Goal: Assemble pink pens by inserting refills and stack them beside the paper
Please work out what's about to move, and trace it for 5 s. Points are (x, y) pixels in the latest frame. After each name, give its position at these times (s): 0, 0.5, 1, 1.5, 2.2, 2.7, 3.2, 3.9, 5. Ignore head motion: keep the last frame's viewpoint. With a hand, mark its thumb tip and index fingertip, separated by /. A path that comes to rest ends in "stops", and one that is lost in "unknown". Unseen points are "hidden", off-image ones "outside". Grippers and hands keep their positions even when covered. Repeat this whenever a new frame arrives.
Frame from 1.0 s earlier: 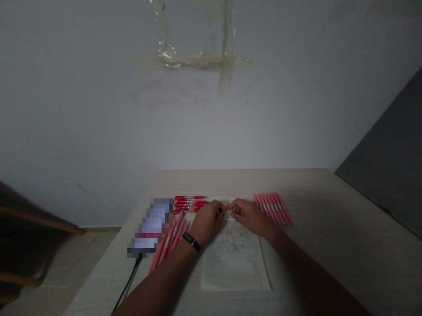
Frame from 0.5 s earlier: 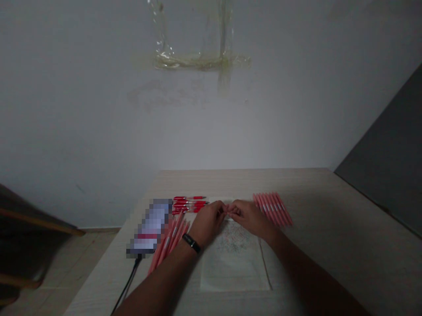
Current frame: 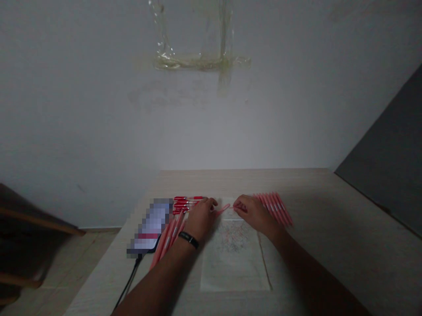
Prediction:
white pen refill: (232, 219) (232, 219) (232, 219) (232, 219) (232, 219) (232, 219) (232, 219) (234, 220) (230, 204)
left hand: (213, 212)/(217, 207) (217, 212)/(221, 211) (218, 212)/(224, 209) (220, 212)/(222, 211) (217, 212)/(219, 209) (218, 216)/(219, 212) (218, 213)/(217, 213) (224, 221)/(226, 222) (217, 206)/(222, 207)
right hand: (236, 209)/(235, 209) (240, 205)/(239, 206) (242, 202)/(240, 203) (242, 203)/(237, 198) (242, 208)/(241, 210) (243, 212)/(244, 214) (243, 213)/(244, 216) (243, 213)/(243, 216) (249, 201)/(241, 197)

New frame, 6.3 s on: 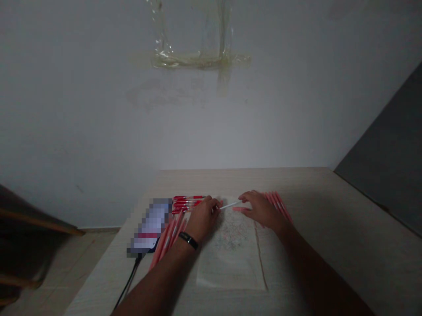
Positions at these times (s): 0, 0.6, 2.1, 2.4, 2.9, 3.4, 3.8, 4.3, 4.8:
short pink pen grip section: (239, 209) (239, 210) (243, 200) (241, 201) (233, 208) (232, 210) (234, 216) (239, 209) (240, 209)
left hand: (219, 208)/(221, 211) (217, 208)/(220, 211) (215, 208)/(218, 210) (218, 209)/(220, 211) (219, 212)/(225, 211) (219, 215)/(225, 211) (218, 210)/(225, 204) (215, 209)/(216, 200) (223, 210)/(221, 204)
right hand: (243, 210)/(240, 202) (244, 210)/(242, 209) (247, 199)/(245, 200) (245, 201)/(243, 202) (235, 209)/(236, 209) (235, 211)/(235, 211) (238, 218)/(226, 213) (245, 214)/(235, 209) (245, 213)/(234, 208)

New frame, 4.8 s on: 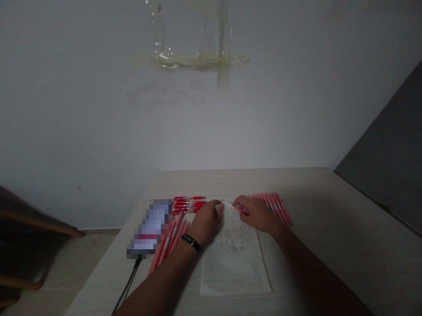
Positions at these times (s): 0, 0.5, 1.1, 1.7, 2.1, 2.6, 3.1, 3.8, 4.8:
pink pen barrel: (221, 210) (221, 204) (228, 209) (230, 205) (230, 205) (230, 205) (231, 207) (233, 206) (223, 202)
left hand: (223, 211)/(222, 205) (214, 209)/(220, 205) (218, 211)/(225, 209) (218, 209)/(224, 207) (218, 208)/(224, 207) (218, 208)/(224, 207) (219, 209)/(225, 209) (219, 210)/(227, 209) (228, 208)/(227, 209)
right hand: (245, 214)/(234, 209) (250, 209)/(239, 204) (242, 208)/(234, 206) (242, 204)/(240, 200) (241, 206)/(240, 202) (242, 205)/(241, 202) (242, 203)/(244, 208) (241, 203)/(243, 206) (239, 204)/(237, 203)

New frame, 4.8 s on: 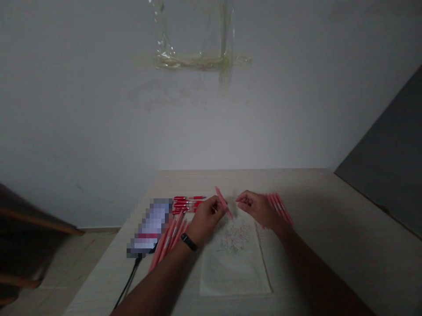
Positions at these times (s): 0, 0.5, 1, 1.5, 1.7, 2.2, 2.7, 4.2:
pink pen barrel: (224, 202) (217, 200) (218, 199) (217, 198) (217, 197) (224, 196) (241, 199) (239, 202)
left hand: (228, 208)/(227, 209) (224, 203)/(224, 202) (225, 203)/(224, 202) (224, 202)/(223, 200) (225, 202)/(224, 201) (217, 196)/(215, 196) (227, 216)/(228, 208) (221, 225)/(225, 204)

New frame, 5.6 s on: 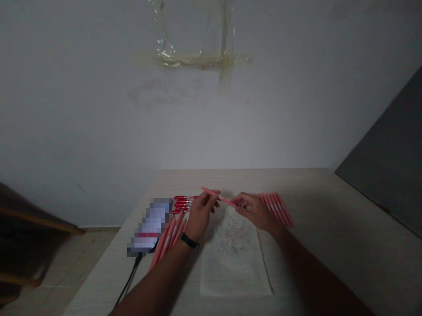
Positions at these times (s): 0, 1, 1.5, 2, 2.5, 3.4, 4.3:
pink pen barrel: (217, 196) (217, 196) (218, 198) (229, 208) (257, 193) (288, 208) (290, 209)
left hand: (218, 195)/(220, 193) (216, 195)/(219, 194) (217, 195)/(221, 195) (230, 205)/(230, 202) (228, 217)/(231, 207) stops
right hand: (234, 208)/(231, 204) (236, 208)/(233, 206) (236, 211)/(232, 209) (231, 216)/(232, 210) (260, 201)/(258, 198) (293, 209)/(291, 208) (292, 209)/(290, 209)

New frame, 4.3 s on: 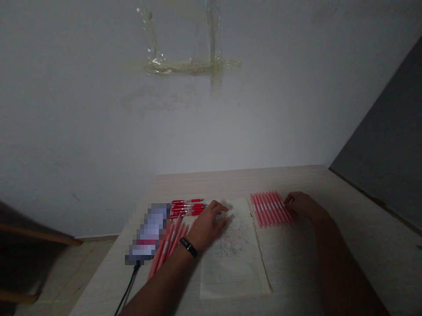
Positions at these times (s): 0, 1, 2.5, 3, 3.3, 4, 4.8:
left hand: (228, 219)/(229, 212) (193, 224)/(193, 226) (220, 209)/(218, 209) (223, 211)/(223, 213) (223, 211)/(223, 214) (222, 213)/(224, 218) (224, 212)/(224, 215)
right hand: (289, 207)/(287, 207) (255, 199)/(261, 206) (238, 204)/(239, 212) (234, 207)/(236, 216) (234, 207)/(236, 217) (233, 208)/(237, 217) (232, 208)/(233, 214)

